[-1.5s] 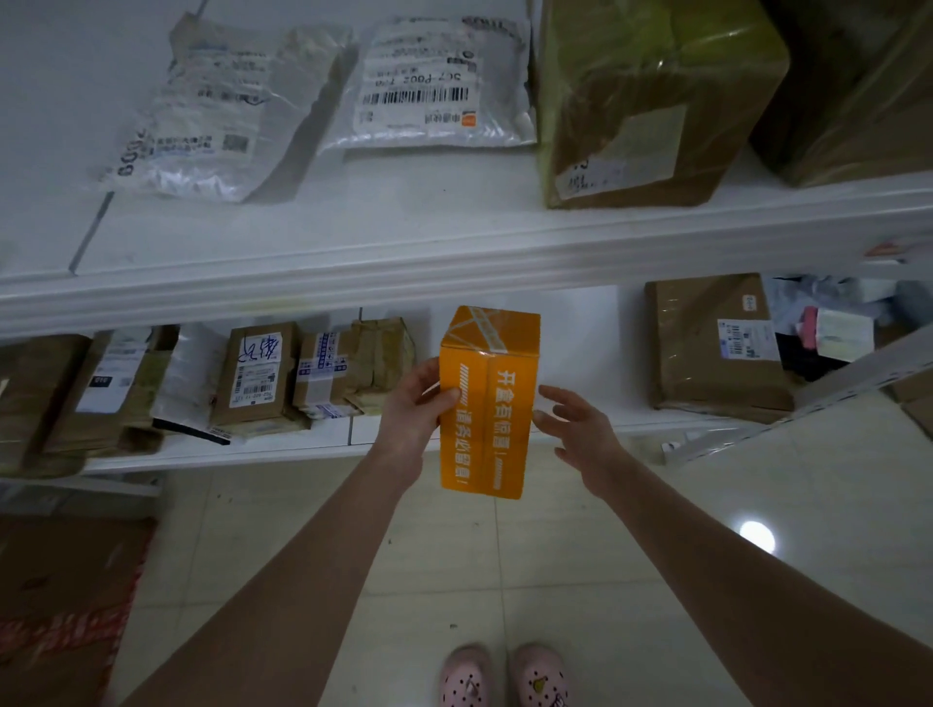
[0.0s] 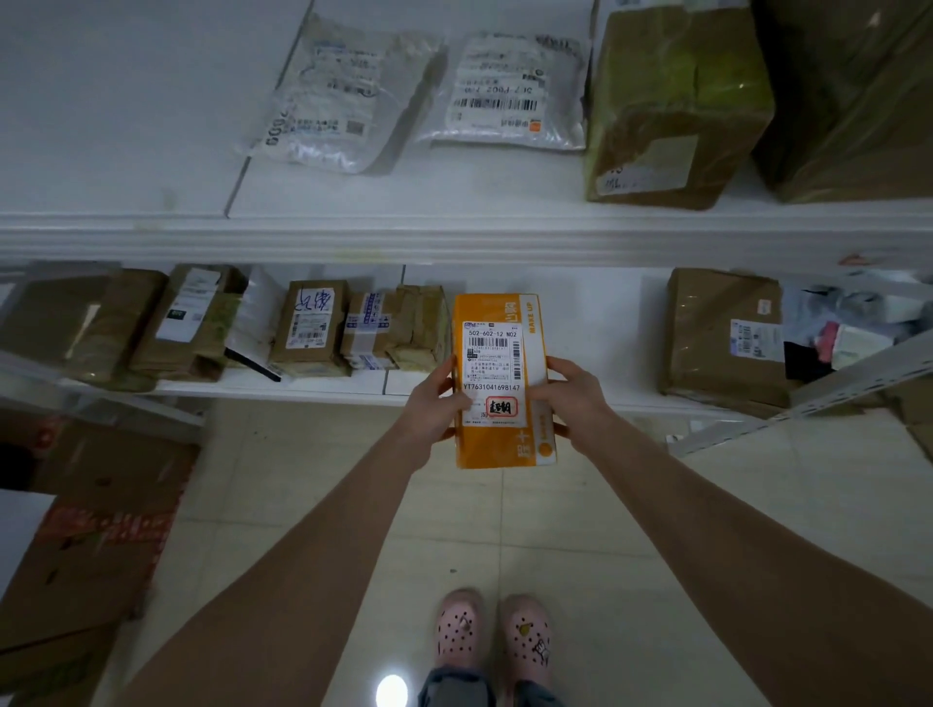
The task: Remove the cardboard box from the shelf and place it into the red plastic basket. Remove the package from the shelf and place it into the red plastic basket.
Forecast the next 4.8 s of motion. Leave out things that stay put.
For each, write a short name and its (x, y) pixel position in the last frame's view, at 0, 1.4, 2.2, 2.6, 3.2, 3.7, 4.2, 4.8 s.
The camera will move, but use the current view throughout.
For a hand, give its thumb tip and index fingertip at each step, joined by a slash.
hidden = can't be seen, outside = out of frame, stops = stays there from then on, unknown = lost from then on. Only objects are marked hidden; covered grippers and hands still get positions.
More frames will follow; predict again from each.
orange cardboard box: (501, 380) outside outside outside outside stops
left hand: (473, 399)/(462, 355) outside outside outside outside outside outside outside
right hand: (527, 399)/(536, 361) outside outside outside outside outside outside outside

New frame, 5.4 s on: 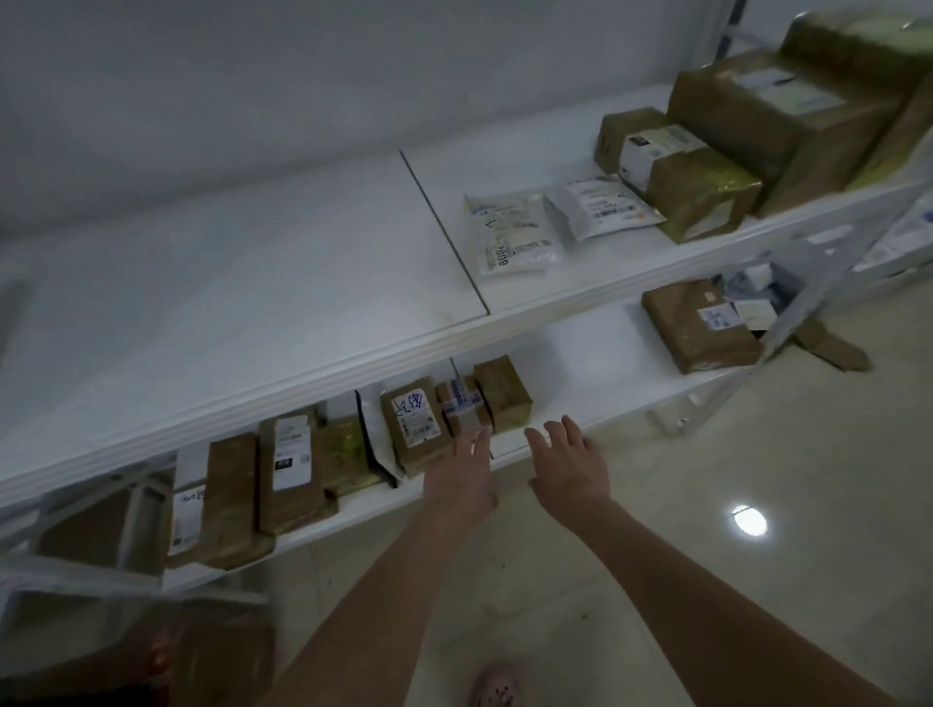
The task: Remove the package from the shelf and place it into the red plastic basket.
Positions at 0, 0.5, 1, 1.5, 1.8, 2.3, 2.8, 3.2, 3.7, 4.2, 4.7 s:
small taped parcel with yellow label: (503, 392) (503, 392) (500, 393) (546, 388) (549, 387) (560, 391) (573, 385) (578, 379) (567, 389) (496, 445) (285, 651)
left hand: (488, 490)/(484, 421) (543, 435)/(517, 388) (509, 405)/(485, 393) (539, 403)/(528, 386) (546, 391)/(532, 388) (572, 392)/(544, 385) (586, 380)/(561, 385) (572, 390)/(559, 376) (558, 398)/(546, 384) (496, 471)/(478, 456) outside
right hand: (534, 465)/(530, 419) (564, 415)/(557, 382) (533, 402)/(539, 387) (571, 388)/(571, 391) (576, 387)/(580, 382) (598, 395)/(592, 387) (609, 385)/(600, 380) (608, 365)/(598, 383) (592, 383)/(588, 390) (517, 440)/(511, 428) (309, 640)/(300, 615)

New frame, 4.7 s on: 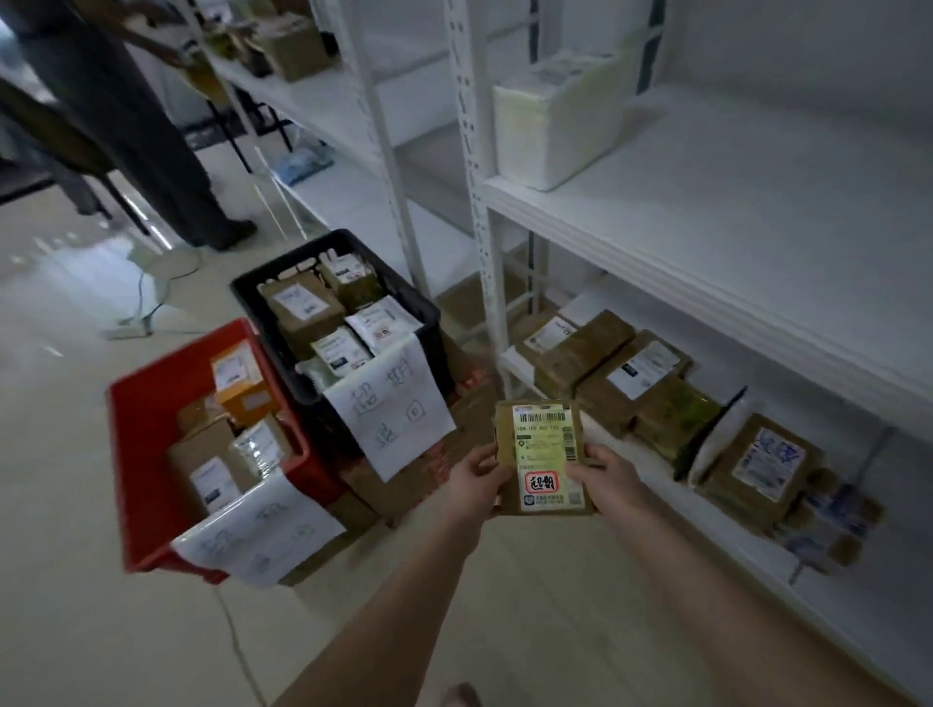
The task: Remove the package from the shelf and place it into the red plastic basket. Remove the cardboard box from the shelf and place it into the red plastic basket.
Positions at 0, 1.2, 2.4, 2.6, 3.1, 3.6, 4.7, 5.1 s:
small taped parcel with yellow label: (542, 456) (174, 373) (167, 404) (167, 404) hidden hidden hidden hidden
small box with blue-printed tape: (828, 522) (828, 522) (828, 522) (828, 522) (828, 522) (828, 522) (847, 537) (872, 567)
left hand: (511, 469)/(504, 447) (156, 383)/(146, 384) (190, 387)/(194, 359) (226, 360)/(238, 334) (439, 458)/(470, 416) (702, 605)/(746, 567) (848, 547)/(830, 525) (861, 573)/(846, 541)
right hand: (563, 470)/(569, 452) (201, 368)/(203, 357) (198, 366)/(203, 347) (242, 351)/(250, 329) (474, 473)/(503, 450) (769, 660)/(813, 639) (858, 596)/(854, 575) (925, 595)/(903, 595)

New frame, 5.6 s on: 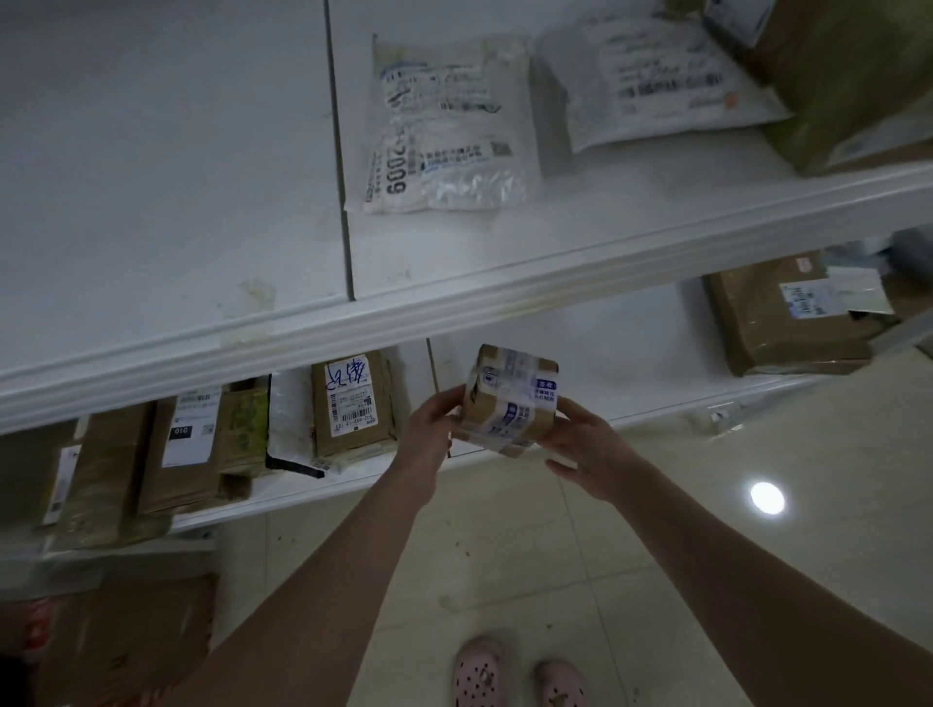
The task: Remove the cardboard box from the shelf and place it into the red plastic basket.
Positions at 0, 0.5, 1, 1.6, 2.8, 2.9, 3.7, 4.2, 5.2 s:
small box with blue-printed tape: (507, 399) (519, 422) (518, 394) (519, 424) (337, 507) (277, 543) outside outside outside
left hand: (462, 424)/(474, 389) (486, 418)/(475, 423) (504, 417)/(489, 444) (475, 415)/(467, 407) (333, 549)/(306, 495) (274, 593)/(259, 539) outside outside outside
right hand: (544, 442)/(535, 401) (554, 399)/(542, 416) (532, 417)/(553, 404) (547, 433)/(554, 410) (379, 504)/(386, 459) (322, 534)/(331, 480) outside outside outside

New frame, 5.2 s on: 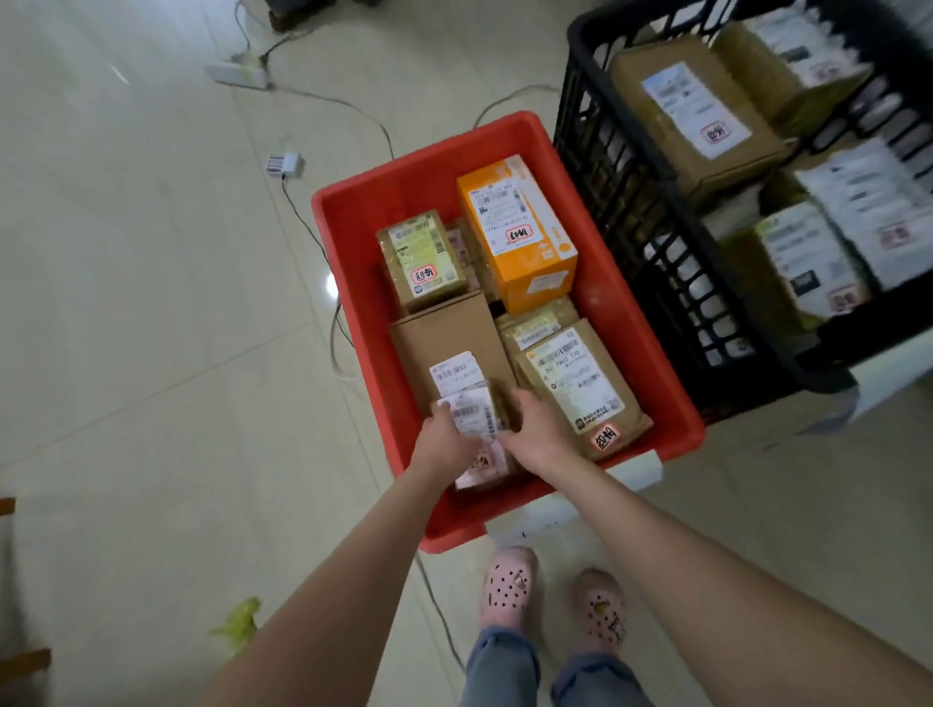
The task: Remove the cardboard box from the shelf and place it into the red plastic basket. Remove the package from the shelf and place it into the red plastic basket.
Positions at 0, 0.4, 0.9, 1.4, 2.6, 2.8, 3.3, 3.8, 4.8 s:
small box with blue-printed tape: (475, 434) (517, 464) stops
left hand: (479, 440)/(463, 409) (634, 416)/(652, 338) outside outside outside outside outside outside outside
right hand: (498, 430)/(510, 389) (676, 420)/(697, 369) outside outside outside outside outside outside outside

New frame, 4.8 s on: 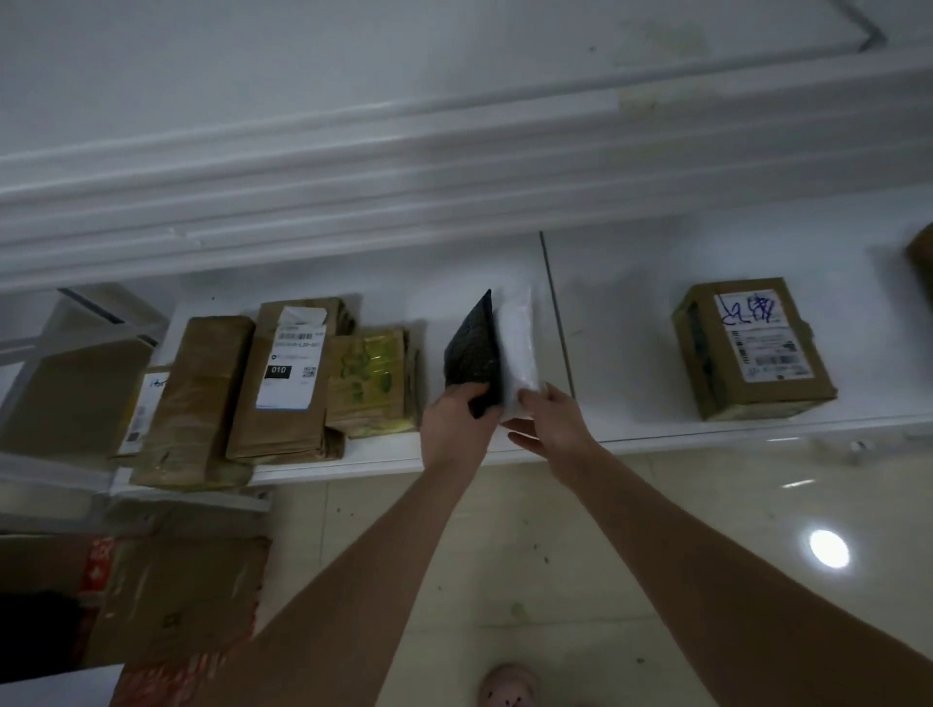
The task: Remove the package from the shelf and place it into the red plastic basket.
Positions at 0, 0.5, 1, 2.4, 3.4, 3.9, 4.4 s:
white plastic mailer: (518, 347) (598, 339) (552, 391) (460, 437) outside outside outside
black plastic mailer: (474, 351) (532, 362) (577, 366) (577, 366) hidden hidden hidden
left hand: (489, 402)/(483, 379) (497, 408)/(495, 390) (490, 363)/(521, 390) (403, 519)/(379, 484) outside outside outside
right hand: (520, 396)/(512, 386) (653, 388)/(636, 367) (635, 433)/(607, 402) (538, 467)/(541, 429) outside outside outside

